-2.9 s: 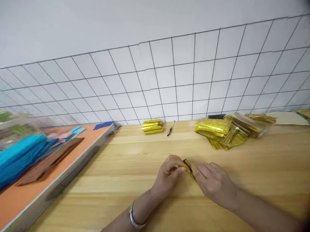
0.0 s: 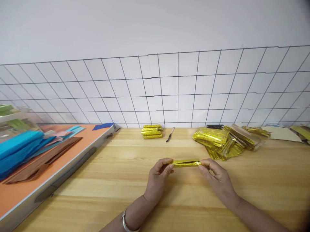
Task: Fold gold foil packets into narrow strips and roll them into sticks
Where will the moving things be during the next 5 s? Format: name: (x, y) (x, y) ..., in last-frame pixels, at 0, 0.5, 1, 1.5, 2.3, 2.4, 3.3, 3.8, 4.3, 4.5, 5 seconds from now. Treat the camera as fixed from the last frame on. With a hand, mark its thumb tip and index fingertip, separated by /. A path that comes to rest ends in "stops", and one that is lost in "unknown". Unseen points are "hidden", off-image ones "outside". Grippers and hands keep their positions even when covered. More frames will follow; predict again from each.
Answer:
folded gold foil strip: (186, 164) (186, 164) (187, 164) (192, 167) (191, 188) (190, 188) (189, 180) stops
left hand: (174, 165)/(173, 162) (175, 165)/(173, 161) (176, 166)/(174, 162) (186, 180)/(181, 175) (192, 186)/(186, 183) (191, 185)/(186, 183) (184, 187)/(186, 185) (185, 181)/(186, 181) (184, 181)/(186, 184) (182, 181)/(186, 184) (183, 183)/(188, 185)
right hand: (202, 168)/(200, 167) (201, 168)/(199, 168) (203, 165)/(201, 169) (204, 161)/(201, 162) (197, 174)/(194, 170) (197, 174)/(195, 170) (195, 174)/(193, 176) (195, 175)/(193, 178) (194, 178)/(194, 183) (193, 177)/(194, 182) (191, 179)/(195, 184)

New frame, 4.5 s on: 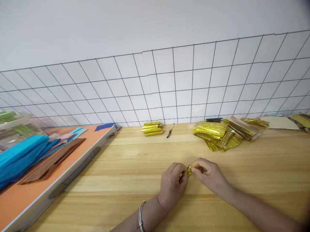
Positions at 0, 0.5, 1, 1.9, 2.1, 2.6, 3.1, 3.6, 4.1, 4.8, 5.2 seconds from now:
left hand: (183, 172)/(186, 175) (184, 174)/(188, 176) (186, 174)/(190, 176) (191, 171)/(195, 169) (190, 171)/(194, 165) (190, 173)/(193, 164) (189, 176)/(190, 162) (188, 173)/(190, 161) (188, 171)/(191, 162) (190, 171)/(192, 163) (191, 175)/(191, 162)
right hand: (193, 168)/(194, 173) (191, 170)/(195, 175) (191, 171)/(194, 175) (195, 165)/(197, 169) (194, 165)/(193, 168) (193, 165)/(193, 166) (194, 163)/(195, 165) (193, 165)/(196, 168) (195, 162)/(197, 166) stops

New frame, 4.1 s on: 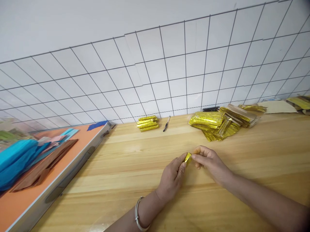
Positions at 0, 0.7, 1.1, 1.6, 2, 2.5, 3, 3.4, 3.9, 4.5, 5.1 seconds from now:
folded gold foil strip: (187, 159) (187, 159) (188, 160) (187, 162) (187, 161) (187, 161) (185, 161) (183, 161) (185, 163) (184, 164) (182, 160)
left hand: (185, 164)/(188, 154) (187, 164)/(190, 155) (188, 167)/(188, 154) (188, 171)/(187, 153) (186, 169)/(187, 154) (184, 168)/(186, 157) (182, 167)/(184, 157) (181, 165)/(182, 158) (182, 168)/(185, 160) (180, 168)/(184, 162) (179, 165)/(182, 156)
right hand: (192, 154)/(194, 157) (190, 157)/(193, 157) (192, 155)/(194, 157) (192, 156)/(195, 158) (191, 159)/(191, 152) (191, 159)/(191, 158) (190, 162)/(187, 157) (190, 161)/(188, 158) (189, 166)/(185, 160) (189, 166)/(186, 162) (192, 156)/(193, 153)

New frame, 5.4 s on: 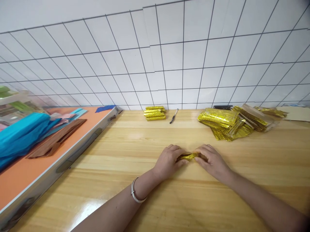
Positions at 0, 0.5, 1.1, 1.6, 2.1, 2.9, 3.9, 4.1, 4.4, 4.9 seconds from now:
folded gold foil strip: (189, 157) (188, 158) (189, 160) (190, 157) (190, 158) (191, 149) (189, 146) (189, 147) (190, 147) (189, 153)
left hand: (189, 163)/(189, 154) (187, 161)/(189, 154) (186, 161)/(191, 156) (186, 161)/(190, 155) (186, 160)/(190, 156) (181, 145)/(177, 151) (178, 144)/(176, 147) (179, 145)/(176, 147) (178, 144)/(175, 149) (188, 159)/(189, 150)
right hand: (197, 158)/(194, 155) (194, 160)/(191, 156) (193, 162)/(190, 158) (195, 160)/(191, 154) (194, 160)/(190, 156) (203, 151)/(199, 147) (205, 145)/(204, 149) (204, 147)/(202, 150) (204, 147)/(204, 152) (200, 151)/(198, 154)

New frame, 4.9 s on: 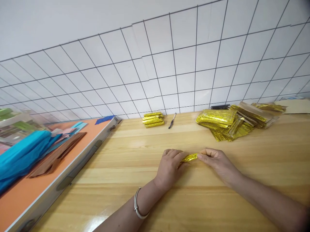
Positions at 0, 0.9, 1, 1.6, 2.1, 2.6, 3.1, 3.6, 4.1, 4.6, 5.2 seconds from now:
left hand: (189, 164)/(189, 155) (188, 163)/(190, 156) (188, 164)/(192, 157) (185, 164)/(188, 158) (188, 163)/(190, 160) (186, 161)/(188, 160) (180, 161)/(181, 154) (181, 160)/(182, 157) (183, 161)/(184, 157) (175, 151)/(175, 148) (178, 156)/(176, 147)
right hand: (199, 154)/(198, 158) (197, 160)/(196, 150) (196, 163)/(192, 154) (197, 162)/(194, 160) (195, 164)/(192, 160) (196, 163)/(193, 160) (196, 161)/(193, 157) (195, 162)/(193, 155) (194, 161)/(193, 159) (198, 155)/(196, 151) (200, 157)/(197, 152)

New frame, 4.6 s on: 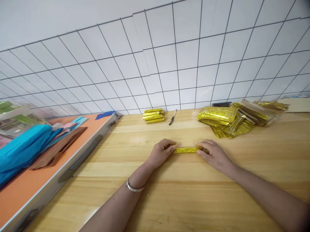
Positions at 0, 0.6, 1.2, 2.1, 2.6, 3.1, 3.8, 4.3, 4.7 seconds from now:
left hand: (175, 147)/(175, 144) (178, 152)/(177, 143) (189, 162)/(187, 153) (178, 153)/(183, 147) (177, 153)/(182, 149) (177, 155)/(182, 150) (170, 155)/(180, 144) (180, 155)/(183, 149) (177, 153)/(177, 147)
right hand: (198, 151)/(196, 147) (200, 153)/(196, 149) (201, 152)/(197, 147) (201, 150)/(199, 145) (202, 151)/(199, 146) (201, 153)/(198, 148) (196, 158)/(192, 146) (199, 158)/(191, 147) (198, 154)/(193, 150)

